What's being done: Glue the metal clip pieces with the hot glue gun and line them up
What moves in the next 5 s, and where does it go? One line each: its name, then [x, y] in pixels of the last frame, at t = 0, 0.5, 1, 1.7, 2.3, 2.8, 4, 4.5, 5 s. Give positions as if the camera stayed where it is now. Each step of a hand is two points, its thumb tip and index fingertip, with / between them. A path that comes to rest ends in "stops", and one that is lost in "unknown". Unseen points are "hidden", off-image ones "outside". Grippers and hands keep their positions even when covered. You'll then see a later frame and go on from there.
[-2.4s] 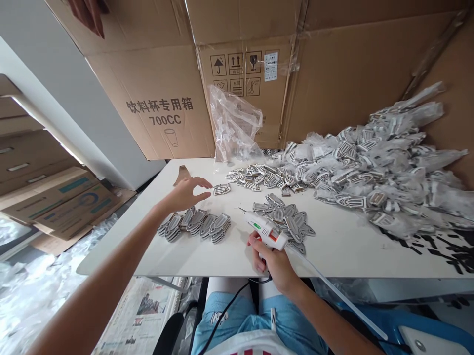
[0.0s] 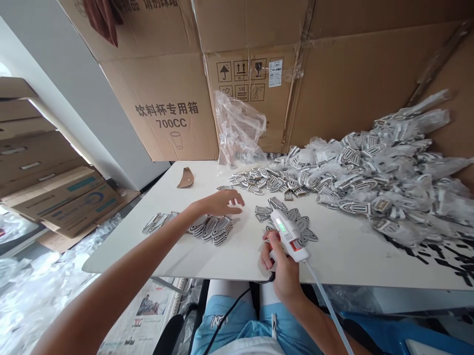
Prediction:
white hot glue gun: [289, 235] [289, 234] [289, 235] [286, 233] [273, 236] [264, 241] stops
pointed gray metal clip piece: hidden hidden hidden [227, 175] [229, 217] [230, 221] [227, 225] [224, 229] [229, 224]
left hand: [242, 210]/[244, 207] [262, 215]/[262, 212] [234, 185]/[230, 186] [229, 175]/[225, 177] [233, 223]/[228, 212] [232, 228]/[227, 215] [229, 223]/[227, 219] [228, 221]/[224, 224] [234, 226]/[228, 218]
right hand: [272, 232]/[269, 241] [271, 233]/[269, 241] [269, 233]/[269, 239] [267, 233]/[267, 238] [256, 240]/[254, 247] [250, 247]/[249, 256] stops

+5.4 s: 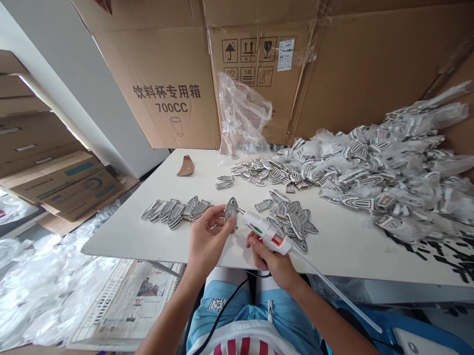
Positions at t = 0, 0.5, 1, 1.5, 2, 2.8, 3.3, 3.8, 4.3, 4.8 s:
pointed gray metal clip piece: [231, 214] [232, 215] [229, 215] [226, 211] [213, 211] [229, 221] [231, 222] [228, 219] [221, 214] [170, 211]
left hand: [237, 217]/[231, 209] [237, 218]/[231, 210] [230, 220]/[231, 212] [228, 216]/[224, 211] [225, 211]/[220, 207] [234, 218]/[230, 212] [236, 219]/[230, 215] [232, 219]/[227, 214] [224, 213]/[220, 208] [171, 207]/[169, 205]

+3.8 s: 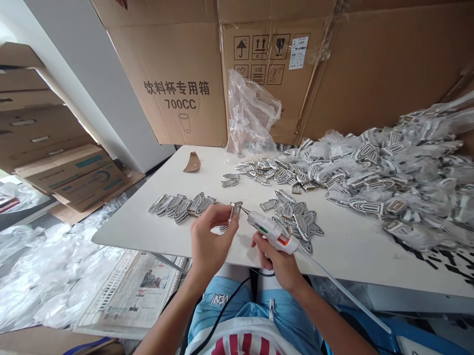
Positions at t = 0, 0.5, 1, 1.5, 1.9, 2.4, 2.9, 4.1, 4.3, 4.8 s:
white hot glue gun: [273, 232] [277, 229] [276, 226] [282, 224] [295, 244] [279, 233] [276, 234] [294, 226] [296, 229] [292, 226]
pointed gray metal clip piece: [235, 215] [227, 210] [177, 205] [175, 203] hidden hidden hidden hidden hidden hidden
pointed gray metal clip piece: hidden hidden hidden hidden hidden hidden hidden [264, 203] [262, 213] [259, 231]
left hand: [239, 215]/[234, 211] [230, 210]/[227, 204] [178, 201]/[176, 199] [181, 197]/[180, 195] [275, 234]/[278, 233] [325, 260]/[329, 223] [304, 236]/[304, 213] [270, 211]/[273, 207] [265, 207]/[263, 207] [253, 220]/[244, 225]
right hand: [256, 234]/[255, 246] [259, 234]/[257, 246] [260, 231]/[259, 244] [267, 226]/[263, 238] [276, 241]/[254, 256] [263, 241]/[249, 260] [262, 238]/[252, 256] [276, 228]/[269, 242] [279, 230]/[270, 238] [263, 236]/[268, 238]

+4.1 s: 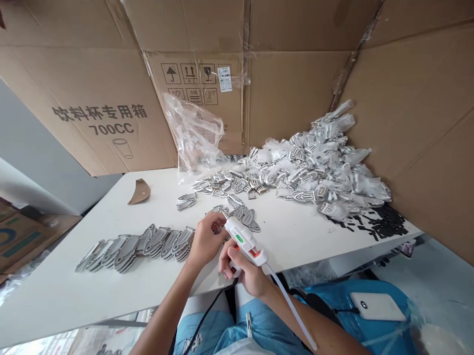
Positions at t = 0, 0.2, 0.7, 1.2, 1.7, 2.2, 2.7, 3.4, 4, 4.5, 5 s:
white hot glue gun: [245, 242] [248, 244] [245, 241] [244, 237] [228, 251] [228, 253] [227, 253] [224, 244] [236, 241] [232, 245] [225, 254]
pointed gray metal clip piece: [220, 224] [218, 236] [213, 258] [206, 253] [183, 242] [186, 246] [185, 245] [186, 235] [165, 241] [181, 244] [185, 250]
left hand: [227, 230]/[230, 225] [220, 229]/[218, 229] [203, 250]/[196, 258] [207, 256]/[206, 262] [188, 246]/[184, 247] [192, 248]/[189, 249] [189, 251]/[187, 252] [187, 247]/[186, 240] [186, 239]/[179, 233] [188, 240]/[179, 234] [188, 246]/[179, 234]
right hand: [228, 250]/[224, 266] [232, 250]/[226, 261] [219, 262]/[225, 262] [226, 247]/[225, 254] [212, 261]/[211, 276] [210, 262]/[213, 276] [209, 262]/[210, 276] [210, 255]/[214, 261] [221, 249]/[221, 266] [212, 258]/[217, 266] [207, 263]/[213, 278]

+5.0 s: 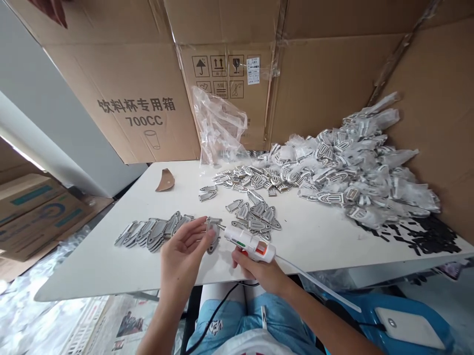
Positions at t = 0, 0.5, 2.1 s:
pointed gray metal clip piece: [212, 235] [213, 238] [139, 226]
left hand: [216, 231]/[206, 220] [216, 233]/[207, 221] [142, 222]/[136, 218]
right hand: [232, 250]/[236, 265] [233, 250]/[237, 265] [236, 248]/[234, 248]

